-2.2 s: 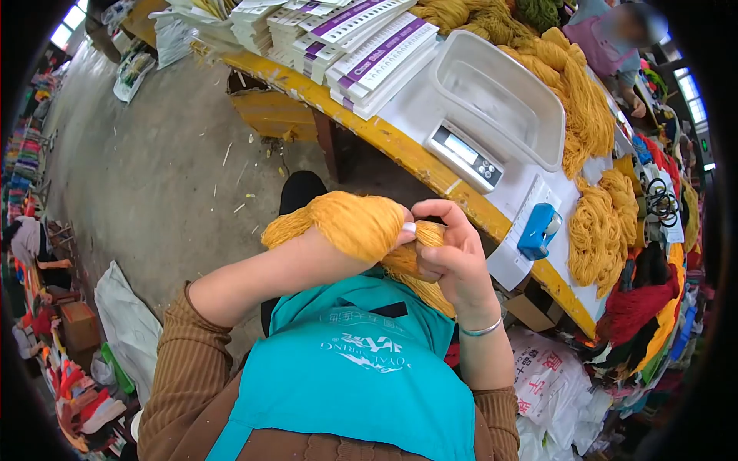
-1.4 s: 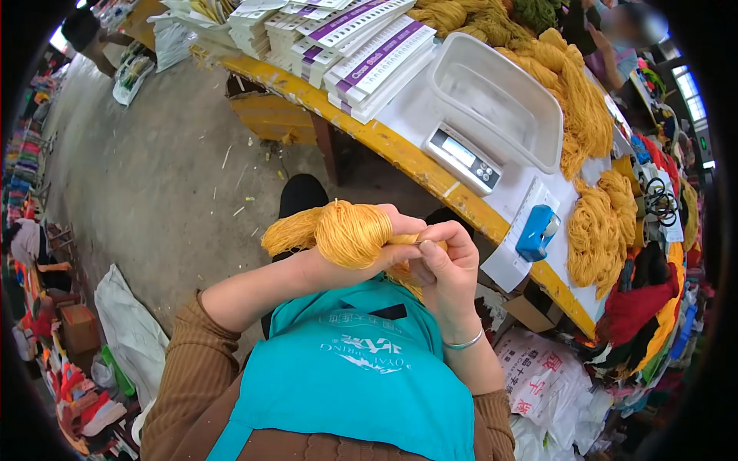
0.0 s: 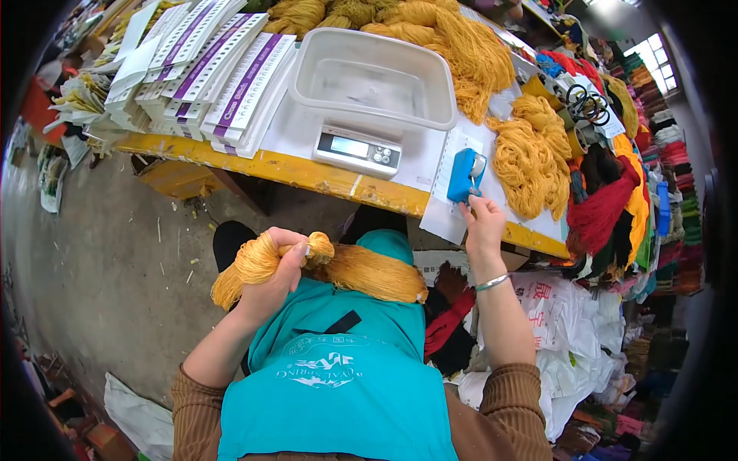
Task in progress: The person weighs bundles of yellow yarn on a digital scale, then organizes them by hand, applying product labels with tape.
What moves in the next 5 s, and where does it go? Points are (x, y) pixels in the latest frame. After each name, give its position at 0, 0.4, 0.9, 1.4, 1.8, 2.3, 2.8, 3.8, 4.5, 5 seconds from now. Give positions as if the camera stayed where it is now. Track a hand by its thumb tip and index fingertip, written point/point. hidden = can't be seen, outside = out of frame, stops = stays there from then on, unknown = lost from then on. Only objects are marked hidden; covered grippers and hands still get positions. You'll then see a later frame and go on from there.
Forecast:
small yellow yarn bundle with white label: (319, 248) (332, 236) (341, 246) (347, 257) (332, 239) (339, 259) (327, 255) (409, 271) (364, 269) (364, 269)
medium yellow yarn skein: (251, 265) (254, 252) (263, 252) (261, 255) (261, 256) (246, 256) (249, 251) (226, 241) (252, 249) (204, 102)
left hand: (301, 247)/(304, 250) (298, 234)/(301, 239) (300, 227)/(308, 231) (297, 233)/(307, 241) (309, 252)/(306, 245) (286, 258)/(283, 259) (289, 253)/(284, 242) (256, 266)/(264, 250) (301, 312)/(305, 220) (213, 262)/(207, 197)
right hand: (473, 196)/(474, 200) (470, 206)/(470, 209) (320, 239)/(317, 236) (316, 232)/(314, 229) (311, 238)/(309, 231) (305, 249)/(295, 271) (307, 271)/(303, 259) (550, 307)/(547, 292) (333, 301)/(331, 234) unknown

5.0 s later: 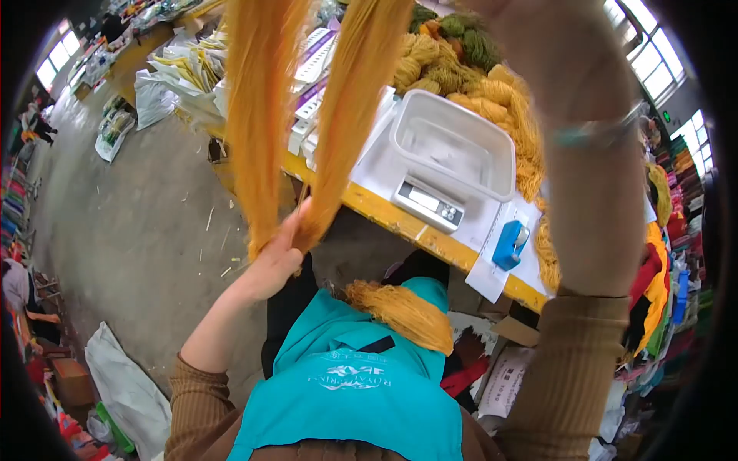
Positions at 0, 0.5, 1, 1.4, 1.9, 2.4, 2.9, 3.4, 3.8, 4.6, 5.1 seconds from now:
medium yellow yarn skein: (334, 127) (515, 40) (456, 156) (453, 158) stops
large yellow yarn hank: hidden hidden (519, 92) (519, 92) (508, 89) (591, 92) (562, 15) (299, 275) (243, 257) (220, 237) (199, 249)
left hand: (299, 257)/(309, 203) (350, 264)/(363, 224) (337, 277)/(344, 262) (339, 271)/(345, 262) (303, 248)/(307, 244) (301, 236)/(306, 230) (284, 156)/(289, 81) (263, 251)/(292, 221) (234, 219)/(238, 190) (197, 190)/(206, 148) (176, 221)/(264, 221)

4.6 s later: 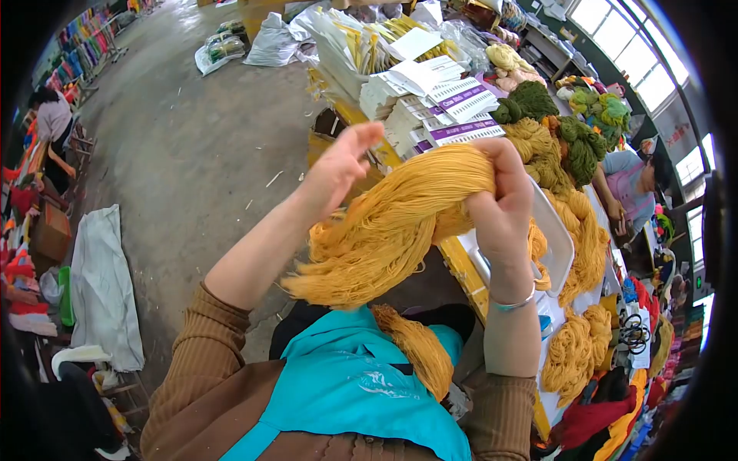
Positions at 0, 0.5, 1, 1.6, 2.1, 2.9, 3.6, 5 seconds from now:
large yellow yarn hank: (398, 213) (411, 217) (512, 177) (466, 207) (452, 215) (390, 231) (337, 205) (266, 181)
left hand: (364, 158)/(383, 128) (429, 186)/(452, 224) (509, 239)/(516, 165) (493, 246)/(506, 220) (469, 237)/(476, 212) (225, 145)/(227, 170) (274, 177)/(329, 157) (274, 171)/(301, 148)
right hand: (464, 190)/(460, 154) (491, 186)/(483, 156) (529, 246)/(502, 220) (476, 246)/(482, 227) (486, 242)/(484, 236) (589, 178)/(575, 185) (319, 299)/(315, 264) (283, 202)/(287, 179)

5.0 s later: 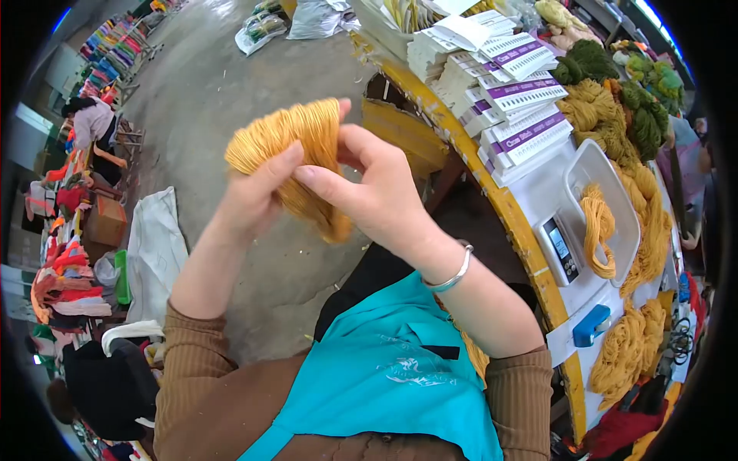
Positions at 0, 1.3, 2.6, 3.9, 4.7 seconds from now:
large yellow yarn hank: (291, 150) (330, 199) (275, 231) (307, 222) (326, 218)
left hand: (294, 138)/(330, 109) (273, 161)/(279, 174) (183, 224)/(187, 227) (239, 184)/(243, 186) (267, 171)/(275, 174)
right hand: (311, 172)/(317, 145) (425, 115)/(405, 132) unknown

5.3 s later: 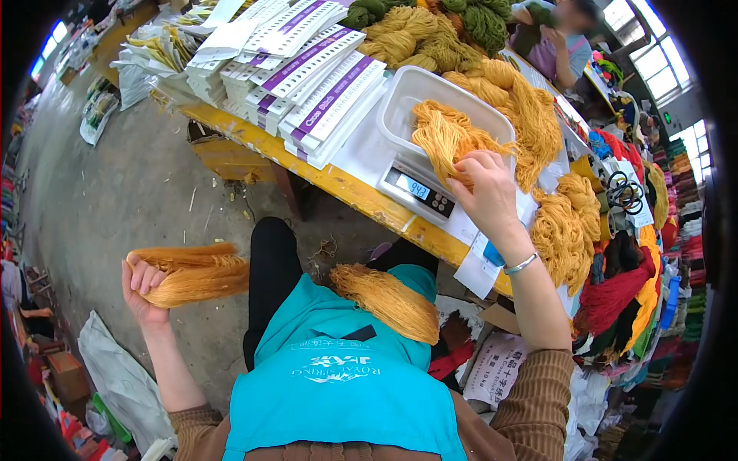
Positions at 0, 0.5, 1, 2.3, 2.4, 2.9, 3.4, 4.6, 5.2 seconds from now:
large yellow yarn hank: (190, 274) (336, 185) (371, 170) (247, 194) (190, 212) (163, 289) (153, 342) (197, 284) (199, 280)
left hand: (124, 262)/(130, 255) (402, 165)/(417, 171) (447, 151)/(445, 152) (152, 92)/(153, 121) (67, 156)/(68, 183) (79, 304)/(82, 303) (97, 317)/(99, 316) (134, 261)/(138, 266) (136, 258)/(140, 266)
right hand: (456, 182)/(463, 170) (488, 133)/(478, 140) (458, 157)/(450, 161) unknown

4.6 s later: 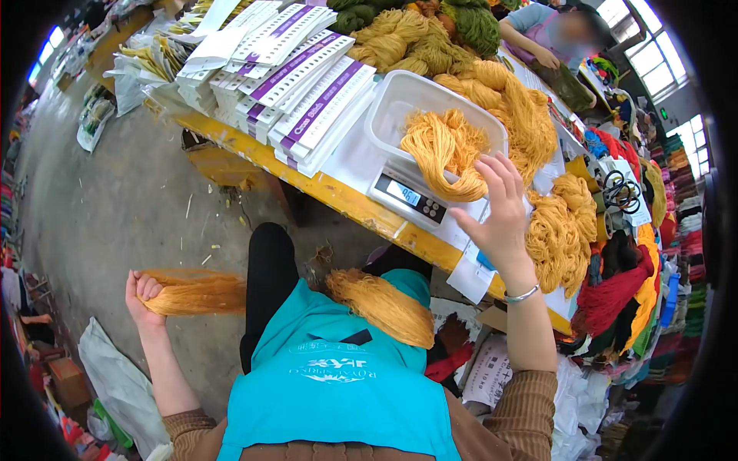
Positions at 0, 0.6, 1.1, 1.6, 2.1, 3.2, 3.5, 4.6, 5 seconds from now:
medium yellow yarn skein: (445, 150) (442, 145) (479, 116) (545, 65) (325, 277) (377, 262) (377, 260) (383, 260) (385, 262)
large yellow yarn hank: (193, 293) (193, 290) (187, 296) (160, 312) (238, 291) (291, 264) (294, 263) (301, 260) (301, 264)
left hand: (130, 271)/(135, 276) (131, 269)/(136, 276) (133, 269)/(140, 274) (112, 288)/(130, 265) (250, 262)/(294, 236) (346, 267)/(354, 239) (347, 267)/(355, 239) (350, 272)/(360, 245) (349, 267)/(360, 261)
right hand: (460, 209)/(479, 166) (449, 192)/(454, 170) (538, 59)/(524, 58) unknown

